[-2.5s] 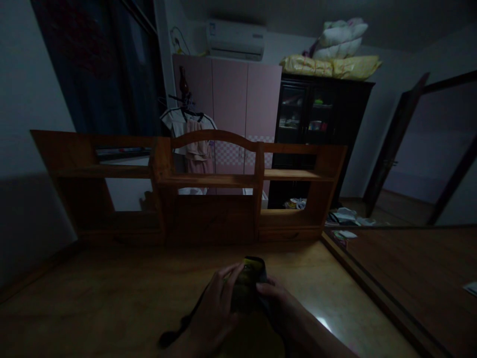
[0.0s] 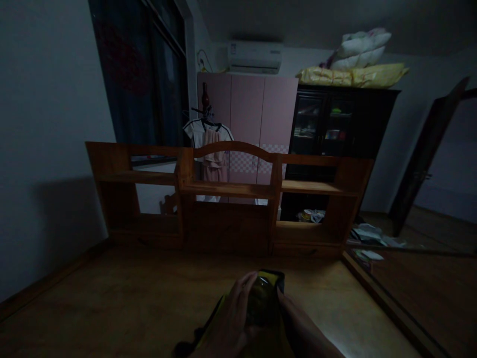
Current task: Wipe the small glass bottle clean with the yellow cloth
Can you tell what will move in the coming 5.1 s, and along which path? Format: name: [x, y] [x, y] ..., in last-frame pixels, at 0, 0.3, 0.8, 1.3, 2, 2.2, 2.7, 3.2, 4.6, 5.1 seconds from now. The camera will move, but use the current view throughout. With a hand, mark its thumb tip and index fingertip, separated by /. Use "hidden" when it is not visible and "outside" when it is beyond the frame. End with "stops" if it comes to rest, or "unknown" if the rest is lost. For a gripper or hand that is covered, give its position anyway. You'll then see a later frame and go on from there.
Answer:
small glass bottle: [260, 300] [260, 300] [261, 302] [262, 299] [263, 304] [264, 307] [267, 313] [258, 304] [265, 309] [265, 312]
yellow cloth with dark trim: [257, 334] [257, 333] [260, 334] [262, 332] [266, 350] [266, 355] [263, 357] outside outside outside
left hand: [260, 324]/[255, 278] [263, 326]/[254, 277] [264, 325]/[255, 276] [267, 324]/[256, 277] [267, 324]/[257, 280] [270, 330]/[257, 281] [269, 331]/[262, 286] [268, 327]/[255, 277] [265, 330]/[277, 300] [264, 334]/[271, 289]
right hand: [276, 286]/[261, 286] [277, 285]/[260, 285] [275, 286]/[260, 285] [276, 287]/[263, 285] [277, 301]/[268, 292] [279, 293]/[270, 295] unknown

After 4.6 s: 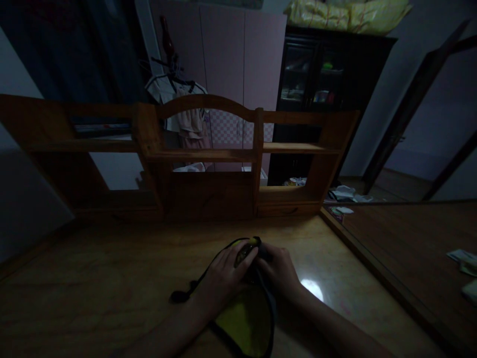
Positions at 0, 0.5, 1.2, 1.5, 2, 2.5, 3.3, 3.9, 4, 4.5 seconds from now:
left hand: [248, 275]/[257, 251] [247, 279]/[252, 243] [245, 282]/[259, 254] [246, 281]/[252, 249] [237, 271]/[258, 258] [244, 278]/[263, 264] [242, 273]/[244, 240] stops
right hand: [256, 258]/[252, 254] [258, 258]/[253, 251] [256, 262]/[249, 253] [254, 256]/[253, 256] [249, 269]/[243, 252] [253, 260]/[248, 248] [252, 260]/[248, 251] [252, 264]/[245, 246] [252, 264]/[245, 246] [255, 263]/[246, 256]

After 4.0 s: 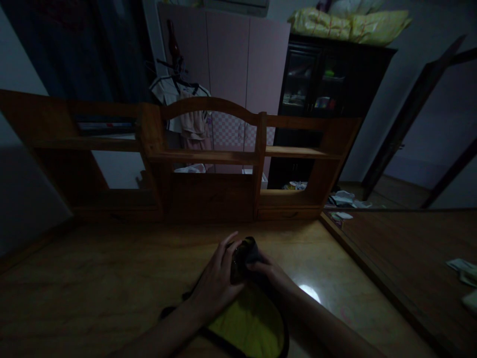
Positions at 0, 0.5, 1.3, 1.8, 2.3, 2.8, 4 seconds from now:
small glass bottle: [240, 262] [242, 263] [251, 271] [245, 266] [247, 273] stops
left hand: [240, 275]/[243, 243] [241, 276]/[245, 245] [247, 288]/[256, 257] [242, 280]/[245, 248] [244, 288]/[250, 253] [252, 295]/[255, 260] [241, 278]/[260, 269]
right hand: [252, 268]/[245, 249] [254, 267]/[246, 259] [259, 266]/[252, 257] [256, 265]/[250, 248] [252, 269]/[245, 248] [256, 267]/[247, 251] [254, 270]/[248, 259]

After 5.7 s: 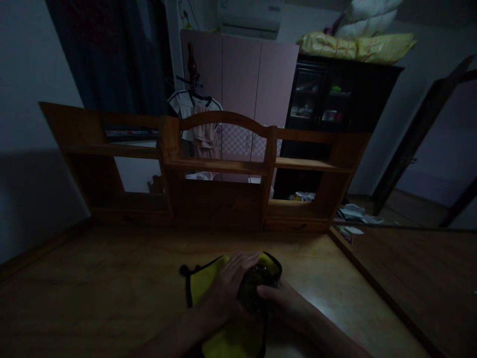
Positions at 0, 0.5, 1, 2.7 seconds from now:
small glass bottle: [253, 285] [252, 284] [247, 273] [254, 286]
yellow cloth with dark trim: [233, 320] [243, 321] hidden [243, 318]
left hand: [258, 310]/[258, 260] [261, 306]/[255, 258] [255, 294]/[246, 250] [257, 309]/[255, 261]
right hand: [260, 291]/[251, 272] [257, 280]/[260, 279] unknown

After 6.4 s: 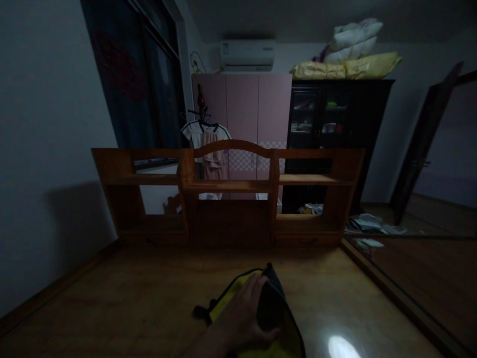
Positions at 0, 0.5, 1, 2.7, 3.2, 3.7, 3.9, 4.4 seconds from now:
small glass bottle: [268, 306] [269, 307] [264, 295] [265, 298] [263, 298] [265, 297] [262, 292] [261, 288]
left hand: [274, 339]/[267, 281] [274, 339]/[268, 281] [267, 311]/[261, 272] [270, 320]/[262, 274] [270, 322]/[262, 275] [269, 317]/[263, 274] [264, 306]/[260, 268] [266, 305]/[259, 262]

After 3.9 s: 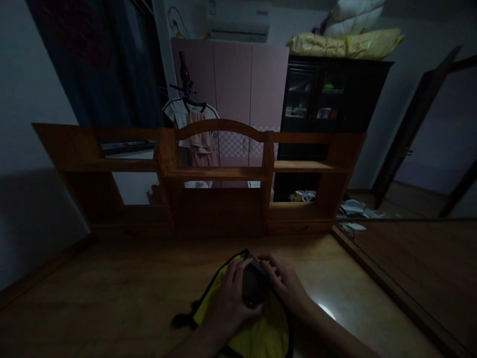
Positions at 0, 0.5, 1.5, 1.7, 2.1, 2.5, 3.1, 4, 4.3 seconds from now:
yellow cloth with dark trim: [247, 313] [248, 317] [247, 324] [248, 324] [249, 325] [248, 324] [248, 324] [249, 328] [248, 328]
left hand: [256, 300]/[252, 262] [258, 300]/[251, 256] [264, 300]/[245, 253] [264, 300]/[244, 253] [264, 299]/[244, 253] [264, 300]/[246, 254] [263, 306]/[254, 259] [260, 305]/[255, 264] [261, 305]/[257, 267]
right hand: [266, 264]/[259, 263] [261, 278]/[253, 265] [263, 272]/[254, 265] [263, 274]/[255, 264] [272, 263]/[263, 268] [270, 267]/[260, 265] [262, 280]/[254, 262] [263, 282]/[260, 263] [262, 285]/[254, 264]

